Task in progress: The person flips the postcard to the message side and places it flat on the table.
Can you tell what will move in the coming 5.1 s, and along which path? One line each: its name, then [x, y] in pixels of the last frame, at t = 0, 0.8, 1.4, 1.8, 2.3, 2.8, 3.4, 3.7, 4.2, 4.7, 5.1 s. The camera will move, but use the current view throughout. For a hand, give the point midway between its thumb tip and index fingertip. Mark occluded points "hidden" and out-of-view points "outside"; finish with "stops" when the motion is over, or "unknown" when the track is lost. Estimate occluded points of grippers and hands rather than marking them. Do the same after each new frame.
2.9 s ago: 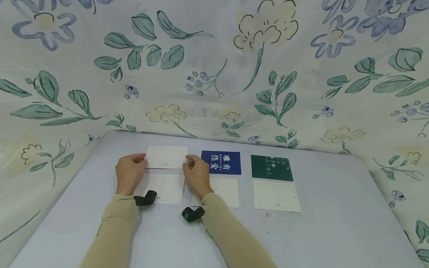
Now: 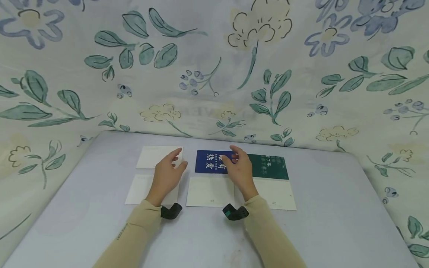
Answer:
blue postcard with white back: [214, 162] [214, 162] [215, 162] [214, 165] [213, 164] [209, 160] [209, 156] [210, 155] stops
left hand: [174, 154] [185, 162] [187, 164] [187, 164] [188, 163] [181, 159] [177, 158] stops

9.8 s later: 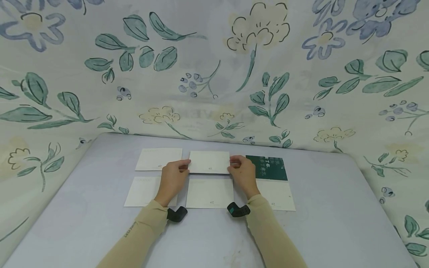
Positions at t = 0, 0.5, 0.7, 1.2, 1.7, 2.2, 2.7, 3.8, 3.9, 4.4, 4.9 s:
left hand: [180, 165] [180, 165] [181, 166] [182, 167] [182, 166] [185, 163] [187, 161] [206, 159] [208, 159] [219, 158] [226, 157]
right hand: [218, 162] [218, 163] [218, 164] [218, 165] [218, 163] [216, 158] [215, 155] [246, 155] [249, 155] [263, 157] [269, 158]

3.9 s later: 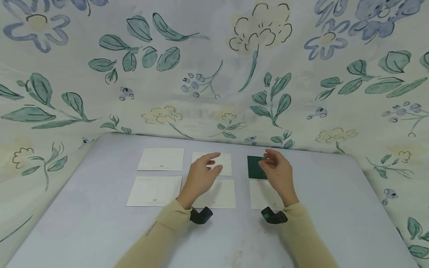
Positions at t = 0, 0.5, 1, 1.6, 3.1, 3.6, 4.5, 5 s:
left hand: [210, 159] [221, 158] [227, 157] [236, 160] [244, 165] [241, 165] [240, 162] [238, 159]
right hand: [251, 155] [265, 157] [271, 159] [275, 164] stops

